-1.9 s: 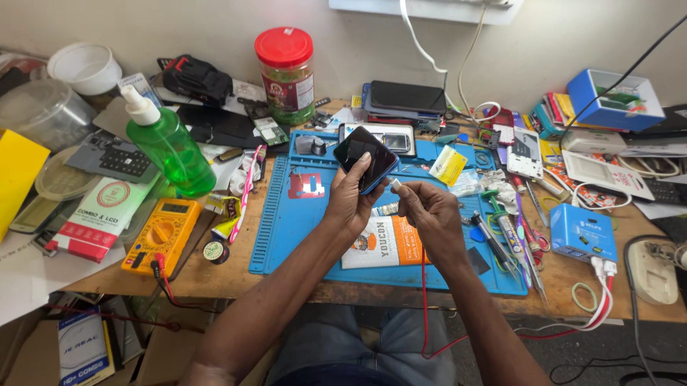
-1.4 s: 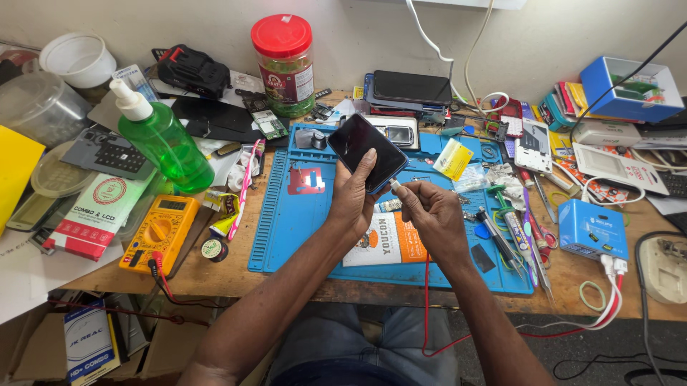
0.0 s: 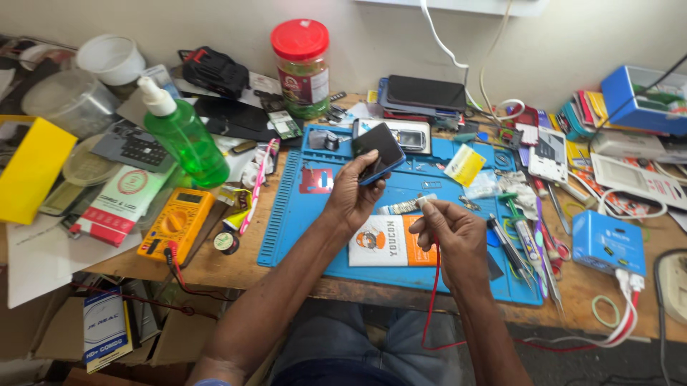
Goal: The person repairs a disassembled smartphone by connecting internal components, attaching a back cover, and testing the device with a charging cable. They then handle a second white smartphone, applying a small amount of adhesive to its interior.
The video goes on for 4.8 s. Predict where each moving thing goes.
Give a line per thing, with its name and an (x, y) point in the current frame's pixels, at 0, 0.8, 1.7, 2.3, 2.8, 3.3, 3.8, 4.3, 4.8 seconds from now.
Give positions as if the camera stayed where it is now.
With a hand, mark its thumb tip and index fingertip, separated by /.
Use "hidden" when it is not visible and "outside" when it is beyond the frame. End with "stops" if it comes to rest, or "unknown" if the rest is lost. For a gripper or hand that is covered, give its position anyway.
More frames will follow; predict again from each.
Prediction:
black smartphone with blue edges: (379, 153) (374, 155) (374, 157) (358, 141) (363, 142) (375, 139) (400, 155) (403, 173) (444, 198)
red charging cable with white plug: (428, 322) (407, 328) (408, 329) (414, 329) (418, 330) (421, 327) (428, 322) (415, 327) (418, 326)
left hand: (373, 150)/(378, 157) (365, 152)/(370, 161) (367, 154)/(371, 162) (369, 153)/(354, 136) (378, 157)/(360, 139) (383, 155)/(367, 126) (410, 185)/(396, 151) (408, 199)/(407, 177) (403, 263)/(406, 229)
right hand: (426, 207)/(416, 207) (387, 193)/(393, 180) (383, 193)/(388, 181) (392, 201)/(397, 192) (395, 203)/(401, 194) (402, 209)/(406, 197) (420, 222)/(402, 236) (421, 232)/(407, 232) (441, 236)/(442, 228)

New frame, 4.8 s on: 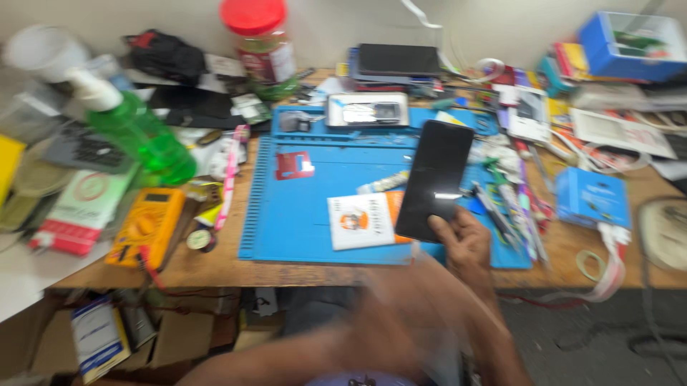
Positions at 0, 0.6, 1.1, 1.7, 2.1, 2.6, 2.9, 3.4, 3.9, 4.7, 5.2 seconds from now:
black smartphone with blue edges: (435, 181) (459, 190) (541, 195) (537, 197) (536, 202) (527, 202) (525, 203) (521, 202) stops
red charging cable with white plug: (416, 316) (421, 313) (450, 298) (450, 301) (445, 306) (443, 308) (444, 309) (442, 311) (442, 313) (441, 317) (444, 319)
small silver adhesive tube: (384, 184) (384, 184) (384, 184) (397, 185) (367, 168) (403, 193) stops
left hand: (392, 257)/(393, 221) (422, 366)/(433, 349) (390, 255)/(391, 206) (386, 203)/(391, 184) (358, 173)/(364, 163) (415, 173)/(414, 164) (410, 172)/(410, 169) (403, 137)/(420, 156) (404, 138)/(422, 157) (393, 139)/(413, 154) (385, 114)/(392, 110)
right hand: (434, 221)/(435, 212) (453, 231)/(457, 213) (530, 234)/(534, 217) (528, 235)/(527, 218) (524, 240)/(527, 226) (518, 241)/(519, 232) (517, 241)/(517, 232) (514, 241)/(514, 231) stops

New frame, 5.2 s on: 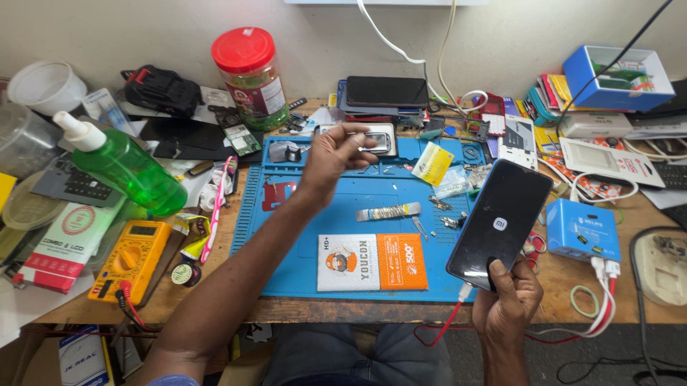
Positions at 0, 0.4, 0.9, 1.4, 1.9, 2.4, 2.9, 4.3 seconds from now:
black smartphone with blue edges: (500, 224) (498, 223) (498, 223) (496, 225) (494, 226) (493, 226) (490, 223) (385, 267)
red charging cable with white plug: (428, 344) (425, 346) (423, 347) (424, 347) (424, 348) (429, 351) (426, 350) (385, 368)
left hand: (362, 136)/(369, 131) (342, 136)/(341, 133) (338, 161)/(341, 169) (349, 164)/(354, 164) (346, 166)/(355, 167) (347, 168)/(356, 159) (344, 161)/(348, 165) (360, 211)/(374, 202)
right hand: (496, 266)/(496, 254) (495, 264)/(492, 261) (494, 264)/(493, 261) (493, 264)/(492, 265) (492, 267)/(491, 261) (492, 266)/(491, 253) (490, 264)/(490, 250) (398, 301)/(395, 278)

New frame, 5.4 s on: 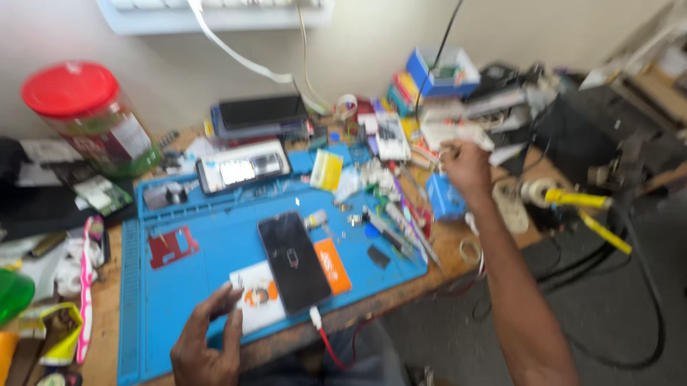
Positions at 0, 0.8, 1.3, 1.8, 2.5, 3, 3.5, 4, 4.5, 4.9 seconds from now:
white Lava smartphone without back cover: (391, 137) (413, 137) (304, 255) (276, 258) (273, 260) (277, 263) (274, 275) (273, 279) (261, 286) (256, 297)
left hand: (237, 313)/(225, 288) (247, 306)/(239, 283) (295, 278)/(297, 248) (256, 276)/(266, 255) (256, 279)/(263, 255) (260, 280)/(267, 258) (257, 294)/(261, 265) (257, 296)/(260, 270) (255, 298)/(248, 267) (262, 295)/(248, 271)
right hand: (442, 150)/(439, 143) (410, 156)/(441, 119) (310, 305)/(338, 240) (332, 269)/(319, 255) (315, 285)/(308, 265) (322, 261)/(317, 260) (317, 276)/(322, 260) (313, 276)/(321, 250) (292, 294)/(286, 275) (287, 306)/(281, 291)

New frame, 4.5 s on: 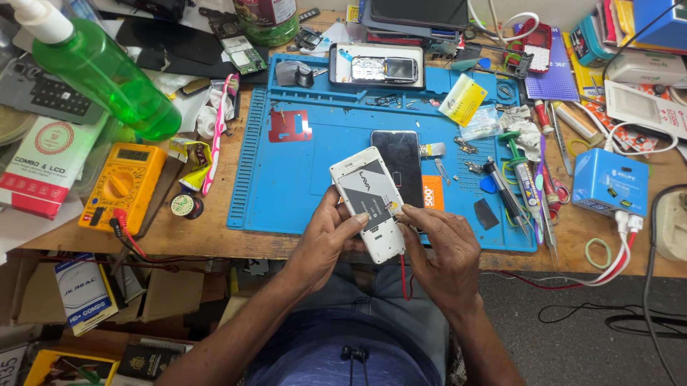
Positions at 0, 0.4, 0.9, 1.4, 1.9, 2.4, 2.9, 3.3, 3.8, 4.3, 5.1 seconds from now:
black smartphone with blue edges: (399, 169) (399, 169) (399, 169) (399, 169) (399, 169) (399, 169) (399, 169) (403, 174) (445, 186) (547, 127) (538, 133)
red charging cable with white plug: (405, 296) (405, 296) (405, 296) (405, 296) (405, 296) (405, 296) (405, 296) (405, 296) (464, 295) (509, 297) (523, 285)
white Lava smartphone without back cover: (370, 205) (362, 213) (365, 214) (366, 209) (370, 211) (371, 214) (311, 180) (309, 179) (327, 189) (361, 188) (385, 196)
left hand: (365, 214)/(363, 182) (372, 214)/(361, 186) (369, 214)/(360, 182) (367, 213)/(359, 183) (371, 215)/(360, 184) (382, 221)/(366, 186) (317, 180)/(298, 156) (322, 177)/(295, 147) (335, 189)/(314, 159) (370, 192)/(353, 169) (361, 228)/(370, 191)
right hand: (401, 225)/(407, 205) (392, 234)/(397, 218) (400, 230)/(410, 204) (391, 230)/(401, 209) (407, 217)/(406, 220) (395, 216)/(399, 219) (410, 230)/(428, 199) (378, 217)/(415, 162) (442, 229)/(479, 164) (521, 156)/(573, 107) (425, 190)/(416, 177)

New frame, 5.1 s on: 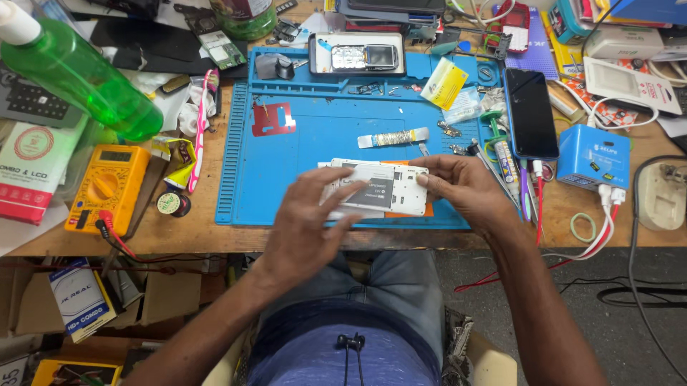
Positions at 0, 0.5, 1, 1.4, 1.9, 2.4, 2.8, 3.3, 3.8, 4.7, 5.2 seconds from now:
white Lava smartphone without back cover: (378, 188) (373, 195) (373, 196) (372, 199) (371, 198) (373, 195) (369, 201) (358, 203) (361, 204) (309, 204) (316, 208)
white and orange Youcon packet: (376, 190) (376, 190) (376, 190) (376, 190) (376, 190) (376, 190) (376, 190) (376, 190) (376, 190) (442, 126) (295, 160)
left hand: (356, 220)/(361, 183) (370, 223)/(375, 187) (358, 219)/(367, 185) (359, 218)/(370, 181) (358, 225)/(371, 187) (349, 219)/(351, 167) (343, 218)/(353, 166) (325, 211)/(350, 167) (335, 226)/(352, 170) (283, 225)/(285, 171) (283, 218)/(307, 167)
right hand: (417, 180)/(408, 168) (412, 188)/(409, 175) (373, 229)/(381, 192) (373, 235)/(387, 199) (370, 239)/(381, 196) (400, 228)/(420, 187) (400, 204)/(387, 172) (399, 202)/(388, 177) (388, 185)/(384, 164) (480, 143)/(477, 124) (390, 177)/(384, 163)

